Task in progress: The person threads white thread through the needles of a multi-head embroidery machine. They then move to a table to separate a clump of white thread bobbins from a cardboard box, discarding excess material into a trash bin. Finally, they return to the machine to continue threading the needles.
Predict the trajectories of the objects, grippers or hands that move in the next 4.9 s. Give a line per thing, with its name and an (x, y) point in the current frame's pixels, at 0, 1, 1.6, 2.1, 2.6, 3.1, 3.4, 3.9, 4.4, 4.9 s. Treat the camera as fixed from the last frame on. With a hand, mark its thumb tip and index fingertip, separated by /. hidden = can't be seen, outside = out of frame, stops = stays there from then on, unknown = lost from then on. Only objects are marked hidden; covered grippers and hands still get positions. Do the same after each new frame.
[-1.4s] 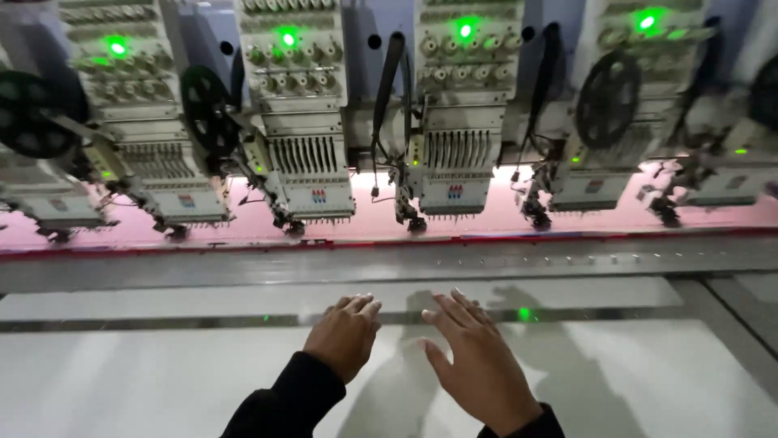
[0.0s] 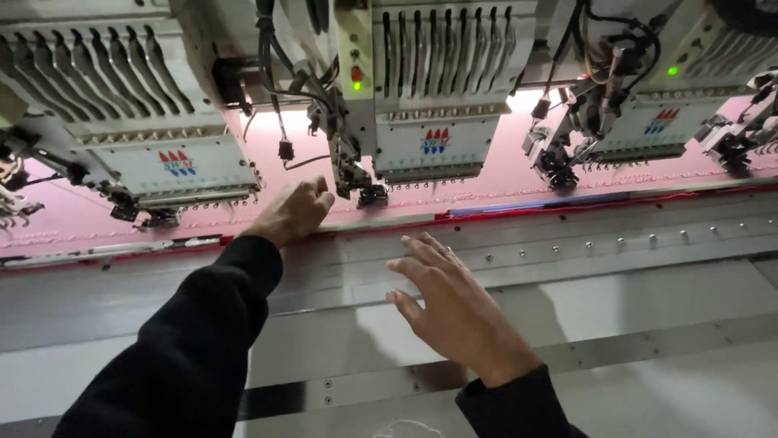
left hand: (329, 195)/(326, 204) (354, 193)/(336, 209) (315, 206)/(323, 208) (354, 251)/(374, 257) (402, 215)/(402, 207) (416, 208)/(409, 200) (408, 205)/(411, 193) (395, 200)/(407, 213) (424, 220)/(413, 234) (398, 201)/(398, 215)
right hand: (394, 299)/(390, 263) (381, 306)/(380, 270) (385, 302)/(383, 265) (392, 298)/(390, 265) (421, 287)/(419, 249) (430, 282)/(427, 254) (432, 283)/(426, 254) (423, 285)/(423, 258) (418, 286)/(418, 257) (417, 291)/(415, 259)

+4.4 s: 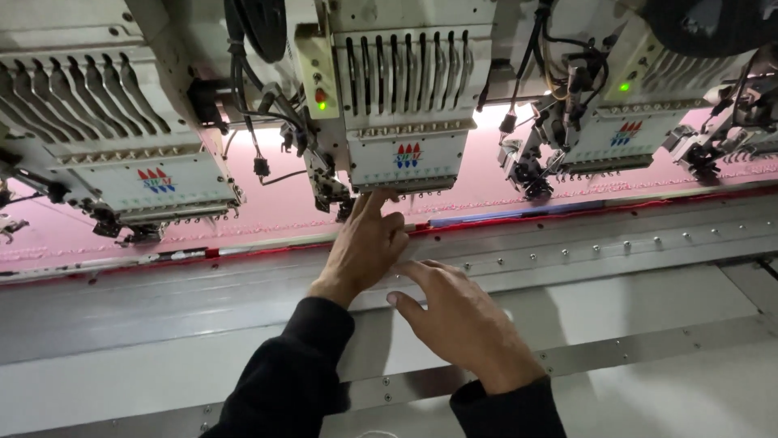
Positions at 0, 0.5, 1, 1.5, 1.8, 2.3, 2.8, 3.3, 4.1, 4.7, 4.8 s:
left hand: (401, 233)/(392, 246) (377, 214)/(376, 228) (389, 266)/(387, 274) (363, 237)/(377, 262) (371, 245)/(385, 238) (389, 292)/(413, 288) (380, 288)/(412, 297) (338, 224)/(360, 224) (363, 218)/(365, 211) (362, 214)/(359, 203) (363, 214)/(359, 204)
right hand: (391, 298)/(394, 269) (390, 303)/(391, 271) (403, 233)/(397, 241) (396, 263)/(382, 272) (400, 302)/(389, 307) (402, 193)/(397, 198) (402, 207)/(395, 200) (394, 233)/(380, 240) (409, 246)/(402, 250) (402, 248)/(396, 246) (401, 249)/(396, 247)

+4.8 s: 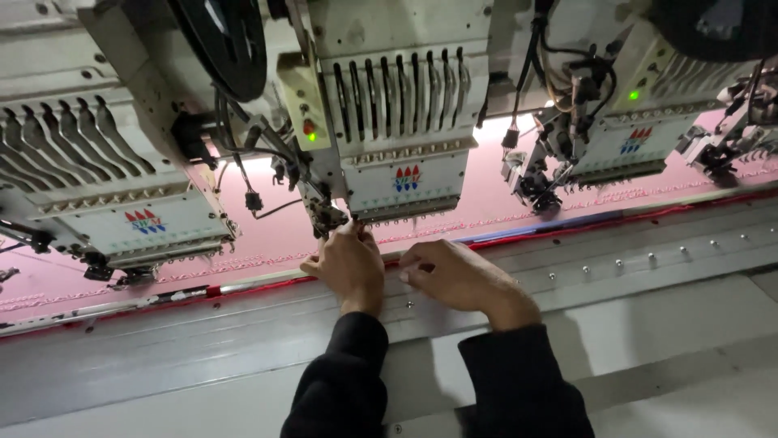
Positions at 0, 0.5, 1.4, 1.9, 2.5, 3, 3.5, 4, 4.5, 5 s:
white thread strand: hidden hidden hidden hidden (345, 270) (353, 291) (358, 281) (364, 271) hidden hidden
left hand: (363, 235)/(359, 225) (365, 237)/(362, 235) (367, 233)/(364, 232) (376, 239)/(366, 237) (343, 238)/(346, 238) (377, 242)/(374, 257) (345, 243)/(342, 250) (369, 211)/(387, 203) (406, 307)/(388, 279) (380, 355)/(401, 353)
right hand: (404, 273)/(399, 270) (396, 276)/(393, 271) (389, 281)/(389, 274) (397, 277)/(389, 272) (397, 276)/(396, 271) (392, 280)/(395, 272) (396, 280)/(397, 274) (398, 276)/(397, 273) (421, 264)/(403, 260) (367, 326)/(357, 324)

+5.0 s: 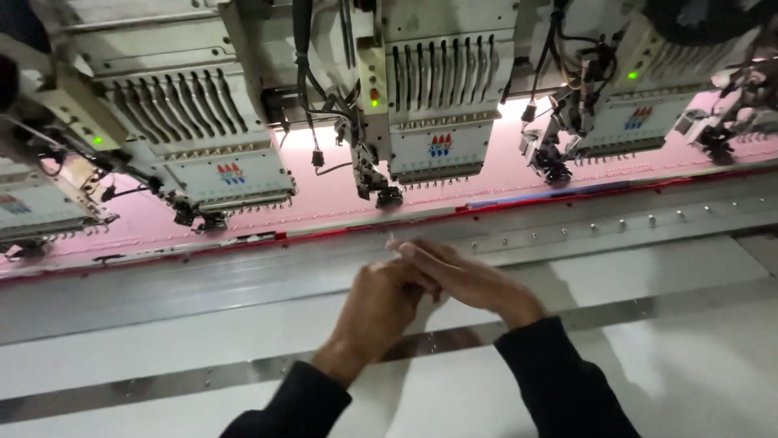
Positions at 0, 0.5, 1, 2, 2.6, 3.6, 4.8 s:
left hand: (417, 286)/(435, 284) (376, 273)/(383, 273) (298, 191)/(330, 198) (305, 326)/(334, 328) outside unknown
right hand: (409, 259)/(398, 263) (402, 372)/(397, 387) outside outside outside unknown

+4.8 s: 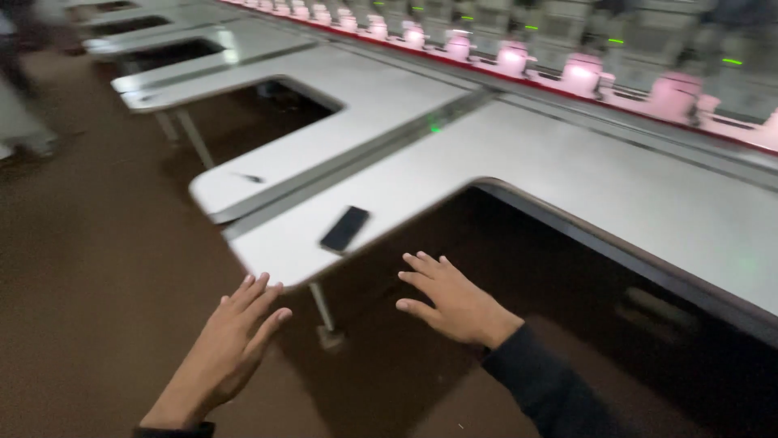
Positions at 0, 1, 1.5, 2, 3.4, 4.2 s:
left hand: (286, 315)/(284, 286) (29, 177)/(18, 162) outside outside (19, 17)/(26, 16) (61, 32)/(71, 33)
right hand: (402, 308)/(399, 276) (117, 155)/(115, 141) (67, 109)/(64, 97) (36, 71)/(32, 62) (38, 24)/(41, 21) (84, 51)/(93, 46)

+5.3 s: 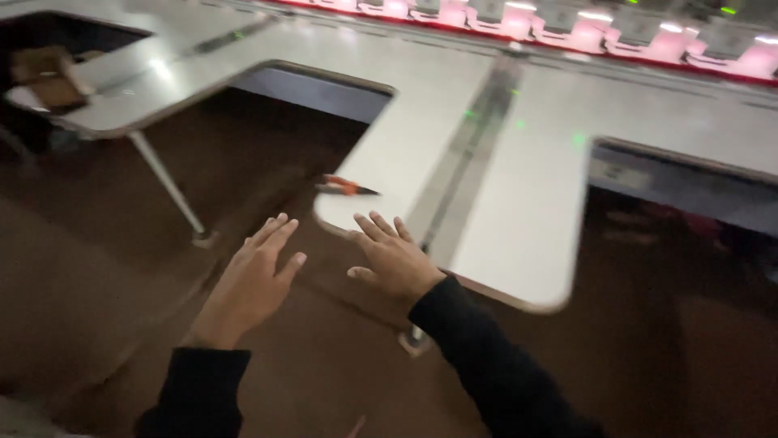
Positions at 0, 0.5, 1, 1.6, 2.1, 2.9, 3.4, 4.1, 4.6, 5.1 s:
small cardboard box of bobbins: (49, 79) (49, 79) (49, 79) (32, 67) (78, 89) (34, 49) (30, 39) stops
clump of white thread: hidden hidden (47, 78) (47, 78) (62, 83) (59, 49) (32, 19) (50, 38) (64, 46) (69, 50)
left hand: (303, 255)/(294, 224) (73, 191)/(64, 168) outside outside outside (36, 49)/(72, 38) (43, 54)/(59, 54) (47, 26)/(49, 31) (50, 56)/(74, 47) (65, 53)/(75, 48)
right hand: (350, 279)/(349, 237) (160, 194)/(156, 161) (48, 126)/(42, 106) (7, 93)/(9, 81) (63, 86)/(62, 76) (62, 48)/(65, 49) (37, 18)/(41, 17) (65, 47)/(67, 48) (72, 43)/(77, 48) (67, 49)/(85, 56)

